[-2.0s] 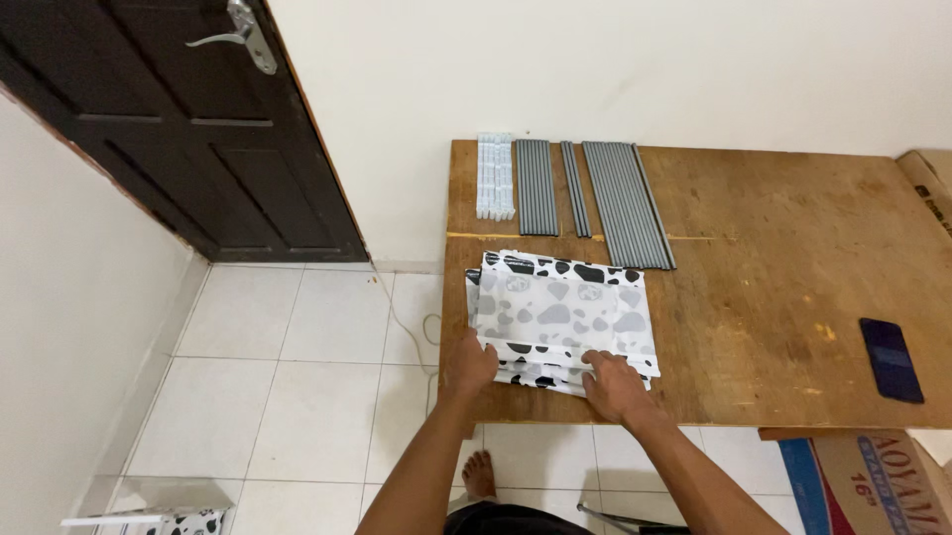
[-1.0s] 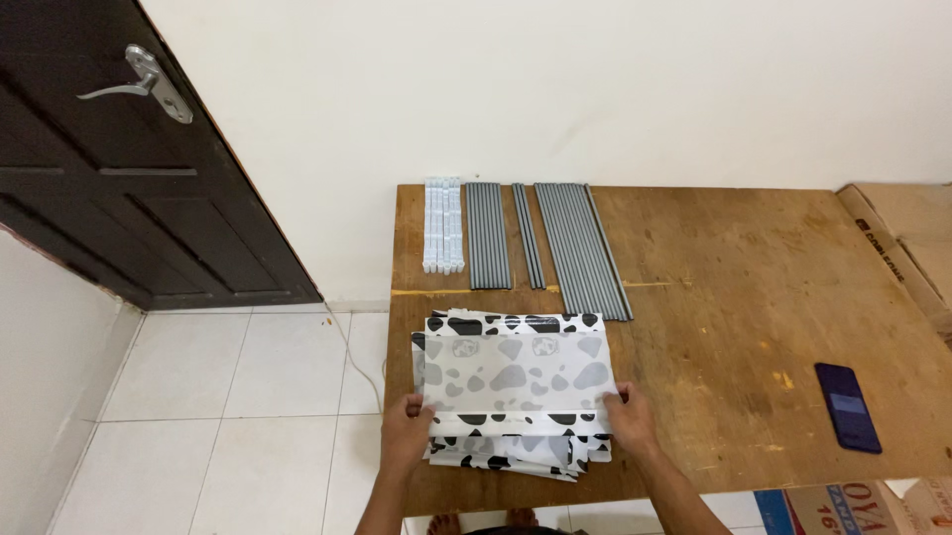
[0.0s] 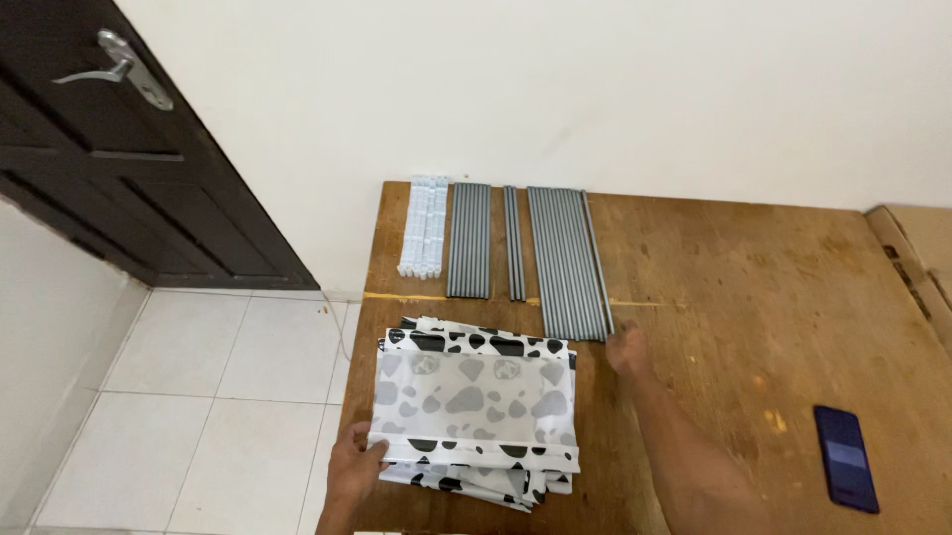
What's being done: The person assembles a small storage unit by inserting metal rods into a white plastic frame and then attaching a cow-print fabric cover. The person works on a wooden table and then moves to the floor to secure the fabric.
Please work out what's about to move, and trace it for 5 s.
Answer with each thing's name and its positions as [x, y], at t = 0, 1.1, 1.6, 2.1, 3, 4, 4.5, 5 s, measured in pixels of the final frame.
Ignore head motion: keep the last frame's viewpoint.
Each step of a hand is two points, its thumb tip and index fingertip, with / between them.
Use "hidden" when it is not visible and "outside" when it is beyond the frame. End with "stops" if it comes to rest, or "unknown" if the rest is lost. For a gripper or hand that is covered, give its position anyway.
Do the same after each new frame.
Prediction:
cow-print fabric sheet: [474, 400] [476, 392] [478, 393] [474, 384] [450, 358] [402, 331] [401, 333] [407, 342]
long gray metal rod: [599, 263] [603, 250] [596, 281] [469, 370] [450, 366] [570, 397] [571, 400] [615, 421]
left hand: [383, 442]/[370, 426] [385, 442]/[372, 418] [384, 441]/[378, 418] [422, 420]/[423, 411] [469, 412]/[477, 410] [423, 353]/[440, 357] [423, 356]/[439, 358] [445, 378]/[448, 377]
right hand: [612, 331]/[620, 322] [626, 308]/[625, 307] [579, 288]/[571, 287] [507, 416]/[512, 418] [493, 411]/[498, 411] [612, 405]/[627, 433] [614, 406]/[629, 434] [615, 423]/[628, 439]

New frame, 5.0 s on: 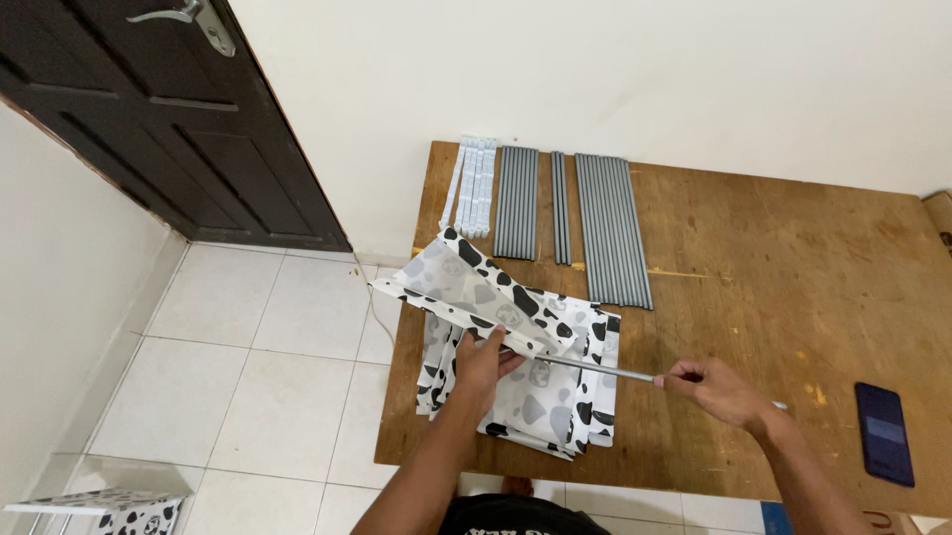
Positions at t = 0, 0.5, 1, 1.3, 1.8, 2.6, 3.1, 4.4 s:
cow-print fabric sheet: [464, 293] [477, 302] [493, 301] [492, 301] [499, 310] [497, 322] [501, 325] [505, 342]
long gray metal rod: [660, 380] [647, 416] [655, 408] [636, 405] [559, 375] [542, 370] [511, 364] hidden
left hand: [499, 328]/[500, 329] [541, 354]/[541, 355] [500, 343]/[507, 351] [504, 342]/[509, 350] [526, 355]/[526, 362] [539, 369]/[539, 373] [538, 371]/[538, 377] [505, 404]/[501, 389]
right hand: [659, 384]/[669, 400] [656, 420]/[665, 434] [661, 416]/[661, 423] [650, 413]/[647, 416] [637, 409]/[637, 409] [641, 401]/[637, 405] [622, 386]/[618, 407] [640, 325]/[639, 325]

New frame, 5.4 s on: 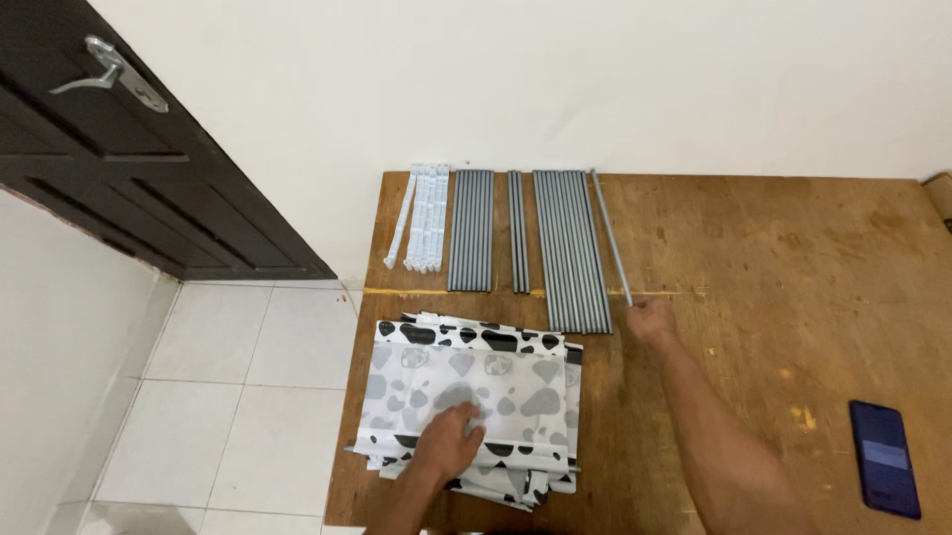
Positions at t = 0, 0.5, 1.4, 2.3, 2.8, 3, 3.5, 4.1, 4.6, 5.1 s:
cow-print fabric sheet: [464, 394] [475, 398] [466, 400] [456, 407] [456, 407] [456, 408] [464, 412] [467, 411] [477, 406] [476, 411]
long gray metal rod: [611, 241] [540, 347] [700, 424] [687, 385] [682, 386] [682, 387] [689, 378] [631, 361] [554, 350] [492, 346]
left hand: [480, 429]/[475, 413] [450, 307]/[449, 304] [564, 341]/[552, 325] [525, 349]/[533, 338] [525, 348]/[533, 343] [526, 349]/[534, 344] [548, 368]/[551, 358] [558, 366]/[561, 356] [559, 366]/[568, 348] [567, 378]/[573, 350]
right hand: [631, 309]/[632, 312] [644, 396]/[636, 394] [661, 407]/[656, 406] [646, 374]/[645, 379] [647, 374]/[643, 380] [646, 376]/[645, 381] [632, 373]/[635, 372] [667, 375]/[663, 369] [670, 369]/[665, 355] [604, 362]/[600, 349]

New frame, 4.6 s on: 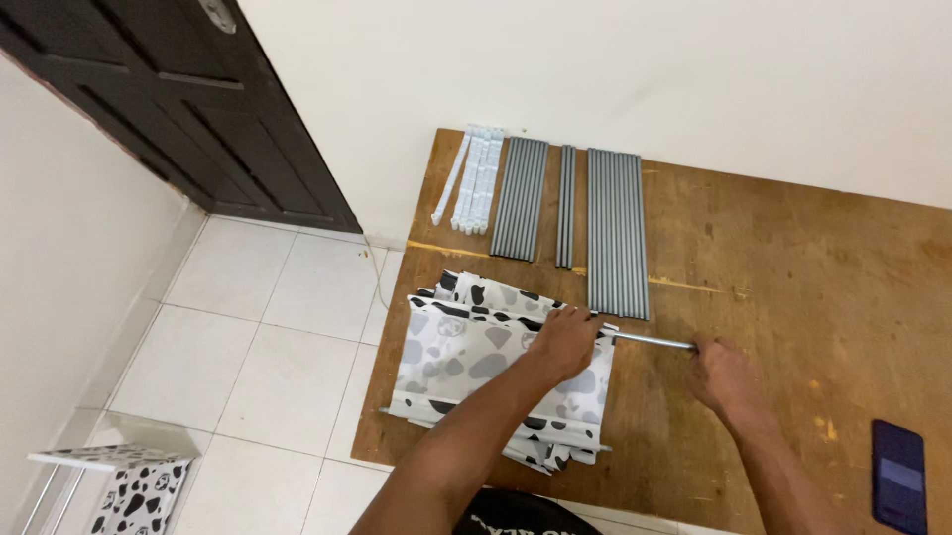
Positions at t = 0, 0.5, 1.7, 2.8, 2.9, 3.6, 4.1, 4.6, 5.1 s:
cow-print fabric sheet: [501, 372] [501, 376] [516, 380] [513, 376] [510, 376] [500, 372] [486, 361] [416, 343] [164, 477]
long gray metal rod: [583, 327] [522, 315] [519, 317] [524, 314] [522, 315] hidden hidden hidden hidden
left hand: [587, 343]/[597, 326] [594, 354]/[603, 329] [442, 319]/[427, 301] [427, 306]/[419, 294] [427, 305]/[418, 291] [472, 435]/[485, 415] [449, 434]/[464, 404] [343, 439]/[347, 410] outside
right hand: [694, 358]/[689, 345] [629, 344]/[625, 332] [628, 332]/[623, 340] [636, 331]/[635, 331] [633, 333]/[629, 332] [543, 328]/[543, 309] [530, 304]/[536, 293] [438, 279]/[429, 263] [229, 379]/[214, 389]

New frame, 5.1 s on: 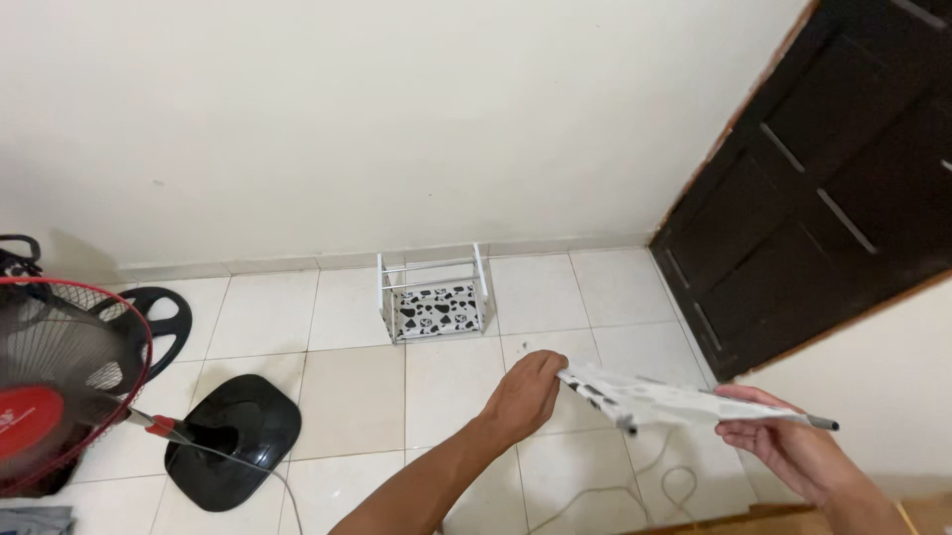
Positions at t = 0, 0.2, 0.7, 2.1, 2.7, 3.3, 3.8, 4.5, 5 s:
cow-print fabric sheet: [669, 401] [621, 323] [511, 296] [457, 276] [455, 280] [458, 283] [458, 283] [466, 285] [461, 273]
left hand: [554, 378]/[564, 362] [512, 332]/[512, 317] [470, 261]/[472, 253] [436, 241]/[446, 230] stops
right hand: [746, 412]/[721, 398] [672, 364]/[662, 370] [572, 320]/[567, 324] [488, 311]/[486, 316] [486, 316]/[487, 321] [494, 322]/[495, 327] [505, 318]/[509, 322] [508, 319]/[509, 321] [474, 229]/[475, 228]

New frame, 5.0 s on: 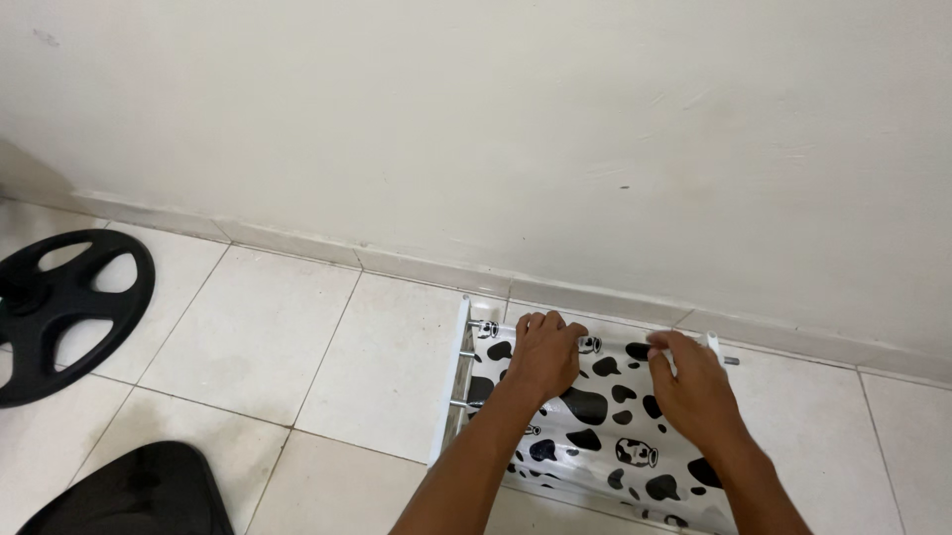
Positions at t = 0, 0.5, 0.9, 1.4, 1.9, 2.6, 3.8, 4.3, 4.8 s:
cow-print fabric sheet: [598, 424] [604, 420] [594, 419] [587, 408] [587, 406] [588, 403] [568, 402] [587, 404] [590, 398]
left hand: [572, 343]/[582, 332] [560, 332]/[560, 312] [458, 322]/[458, 316] [448, 319]/[463, 312] [445, 319]/[459, 312] [451, 317]/[465, 310] [437, 319]/[448, 310] [451, 314]/[468, 309] [453, 312]/[471, 306]
right hand: [653, 349]/[651, 337] [650, 344]/[651, 351] [641, 342]/[649, 358] [635, 334]/[644, 348] [633, 331]/[641, 347] [640, 327]/[647, 339] [699, 323]/[714, 310] [740, 337]/[738, 337] [747, 330]/[747, 331]

